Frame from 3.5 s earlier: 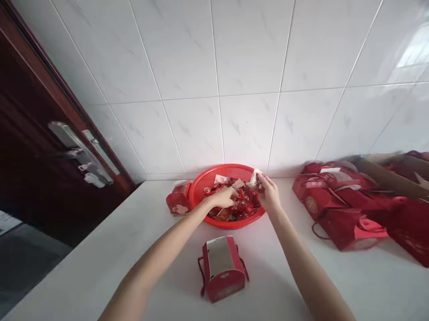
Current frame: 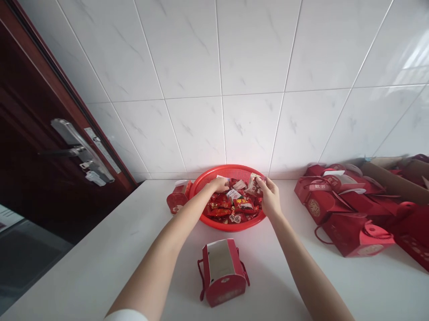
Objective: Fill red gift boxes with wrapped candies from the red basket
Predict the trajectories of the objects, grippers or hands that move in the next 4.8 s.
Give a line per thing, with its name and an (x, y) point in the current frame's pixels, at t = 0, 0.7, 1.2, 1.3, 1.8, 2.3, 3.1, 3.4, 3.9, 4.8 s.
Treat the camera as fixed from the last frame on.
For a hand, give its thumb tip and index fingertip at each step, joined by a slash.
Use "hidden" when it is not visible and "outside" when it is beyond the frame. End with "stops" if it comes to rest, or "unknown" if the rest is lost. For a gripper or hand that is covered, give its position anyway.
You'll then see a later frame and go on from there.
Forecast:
red candy packet with white label: hidden (232, 186) (242, 180) (245, 183) (245, 183) (249, 183) stops
orange and cream wrapped candy: hidden hidden hidden hidden hidden hidden (237, 208) (237, 209) (237, 209) (224, 195)

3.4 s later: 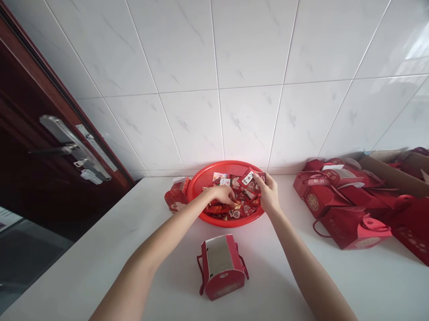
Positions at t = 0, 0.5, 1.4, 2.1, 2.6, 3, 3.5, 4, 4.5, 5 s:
handful of wrapped candies: (256, 182) (255, 182) (256, 182) (256, 182) (257, 182) (256, 182) (256, 182) (254, 185) (246, 201) (243, 206)
red candy packet with white label: (248, 177) (247, 178) (248, 178) (247, 178) (248, 178) (247, 179) (247, 179) (246, 182) (237, 205) (232, 213)
small red and white wrapped candy: hidden hidden hidden hidden hidden hidden hidden (231, 190) (217, 243) (215, 269)
orange and cream wrapped candy: (236, 205) (235, 205) (222, 192) (218, 180) (218, 180) hidden hidden hidden hidden hidden
left hand: (232, 209)/(234, 203) (232, 213)/(236, 206) (219, 179)/(224, 168) (225, 209)/(229, 201) (222, 207)/(223, 202) (226, 194)/(229, 195) (230, 200)/(232, 201) (225, 188)/(226, 187) (217, 227)/(218, 230) (211, 243)/(218, 247)
right hand: (253, 173)/(256, 180) (253, 173)/(255, 181) (253, 173)/(254, 178) (253, 173)/(255, 179) (254, 173)/(255, 179) (253, 173)/(255, 180) (253, 173)/(254, 179) (250, 175)/(250, 180) (236, 194)/(240, 198) (233, 201)/(239, 205)

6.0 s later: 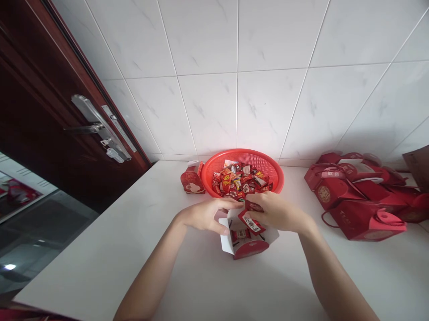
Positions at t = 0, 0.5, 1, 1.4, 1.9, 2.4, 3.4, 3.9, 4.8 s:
red gift box with cord handles: (248, 236) (248, 238) (248, 241) (248, 241) (248, 242) (246, 238) (249, 246) (247, 244) (249, 258)
handful of wrapped candies: (253, 207) (249, 208) (242, 234) (242, 234) (242, 233) (244, 238) hidden hidden hidden
left hand: (230, 236)/(248, 209) (231, 237)/(246, 220) (229, 237)/(249, 210) (229, 237)/(249, 214) (232, 238)/(249, 209) (236, 233)/(250, 208) (253, 229)/(253, 209) (246, 240)/(249, 225) (248, 252)/(252, 231)
right hand: (246, 214)/(257, 215) (240, 218)/(246, 218) (239, 227)/(236, 238) (236, 222)/(233, 231) (248, 226)/(236, 225) (255, 212)/(248, 213) (263, 247)/(261, 244) (264, 242)/(263, 234) (252, 244)/(245, 245)

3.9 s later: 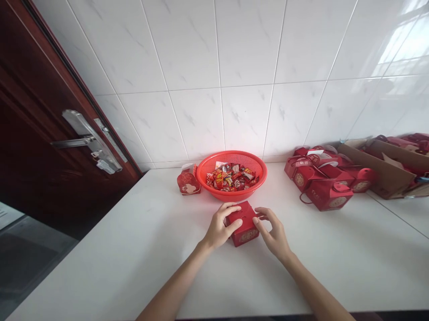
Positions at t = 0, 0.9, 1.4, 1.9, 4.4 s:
red gift box with cord handles: (243, 224) (244, 234) (244, 234) (271, 223) (386, 197)
right hand: (255, 218)/(254, 213) (246, 221)/(241, 223) (249, 221)/(245, 228) (281, 211)/(281, 215) (329, 189)/(329, 187)

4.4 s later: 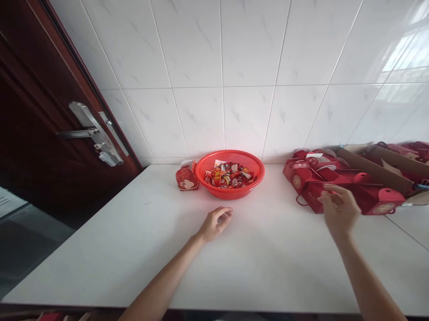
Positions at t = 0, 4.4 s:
left hand: (230, 217)/(233, 212) (114, 180)/(110, 174)
right hand: (323, 190)/(323, 188) (253, 223)/(251, 229)

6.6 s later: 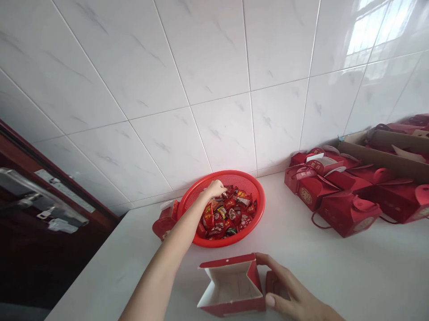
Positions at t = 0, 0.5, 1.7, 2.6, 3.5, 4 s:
white-edged red candy packet: (222, 194) (222, 202) (221, 220) stops
red and yellow wrapped candy: (243, 196) (243, 196) (236, 203) (245, 175) (248, 182) (247, 182)
shiny red wrapped candy: hidden hidden hidden (234, 185) (254, 185) (253, 185)
left hand: (227, 191)/(223, 196) (218, 202)/(220, 201) (238, 205)/(237, 201) (230, 187)/(231, 181) (233, 218)/(237, 210) (229, 206)/(234, 198)
right hand: (266, 298)/(252, 259) (266, 296)/(250, 261) (276, 253)/(266, 249) (247, 169)/(249, 171) (253, 177)/(253, 178) (253, 180)/(253, 179)

